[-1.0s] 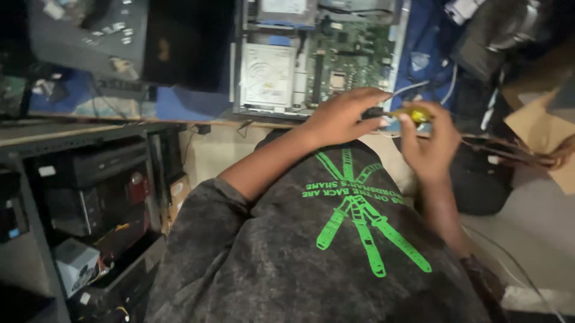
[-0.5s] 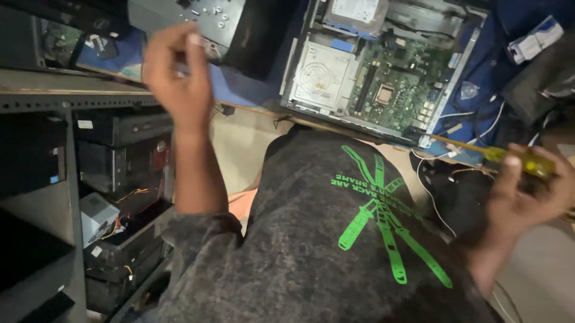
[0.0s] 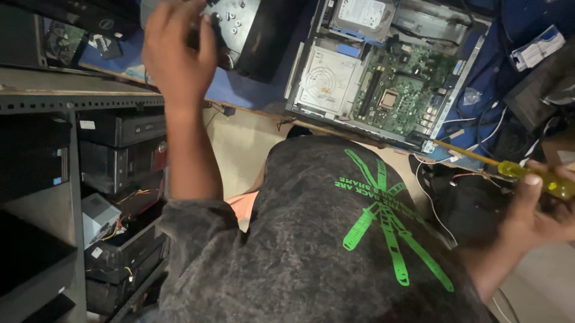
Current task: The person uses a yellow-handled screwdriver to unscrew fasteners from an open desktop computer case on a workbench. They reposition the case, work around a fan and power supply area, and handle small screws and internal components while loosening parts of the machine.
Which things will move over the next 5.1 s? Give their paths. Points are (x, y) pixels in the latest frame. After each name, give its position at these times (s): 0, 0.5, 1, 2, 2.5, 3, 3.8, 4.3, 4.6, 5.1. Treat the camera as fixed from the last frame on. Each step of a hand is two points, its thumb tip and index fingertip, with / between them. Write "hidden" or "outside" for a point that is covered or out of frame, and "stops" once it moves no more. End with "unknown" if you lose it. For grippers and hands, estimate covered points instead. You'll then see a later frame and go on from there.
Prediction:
yellow-handled screwdriver: (507, 168) (507, 175) (503, 180) (502, 202) (502, 203) (501, 194) (487, 186) (488, 179) (451, 156) (425, 143)
left hand: (203, 21)/(199, 5) (221, 22)/(224, 11) (220, 12)/(218, 9) (370, 84)/(375, 84) (377, 88)/(380, 89) (382, 88)/(387, 88) (379, 93)/(388, 96) (386, 115)/(395, 103) (400, 130)/(411, 127) (382, 129)/(391, 128)
right hand: (532, 176)/(553, 172) (531, 184)/(556, 184) (527, 192)/(545, 193) outside (574, 269)/(571, 251) outside (545, 234)/(551, 236) (506, 198)/(542, 209) (438, 162)/(478, 159) (410, 142)/(438, 138)

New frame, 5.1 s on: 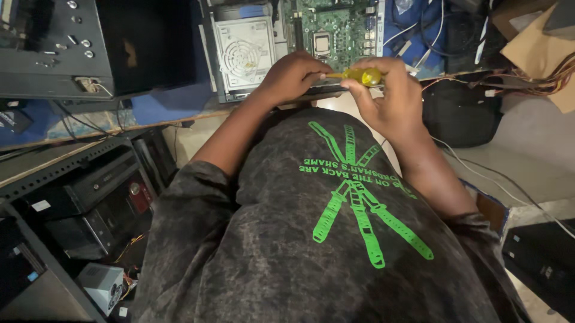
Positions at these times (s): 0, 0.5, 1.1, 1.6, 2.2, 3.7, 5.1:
yellow-handled screwdriver: (358, 76) (352, 77) (348, 78) (344, 80) (331, 82) (333, 82) (344, 85)
left hand: (322, 77)/(330, 72) (317, 79)/(325, 74) (314, 78)/(323, 74) (318, 80)/(328, 73) (324, 85)/(332, 74) (336, 92)/(352, 67) (342, 92)/(348, 79)
right hand: (343, 81)/(368, 65) (337, 84)/(359, 67) (334, 84)/(355, 69) (327, 85)/(348, 78) (331, 93)/(338, 80) (326, 91)/(348, 80) (338, 92)/(350, 74)

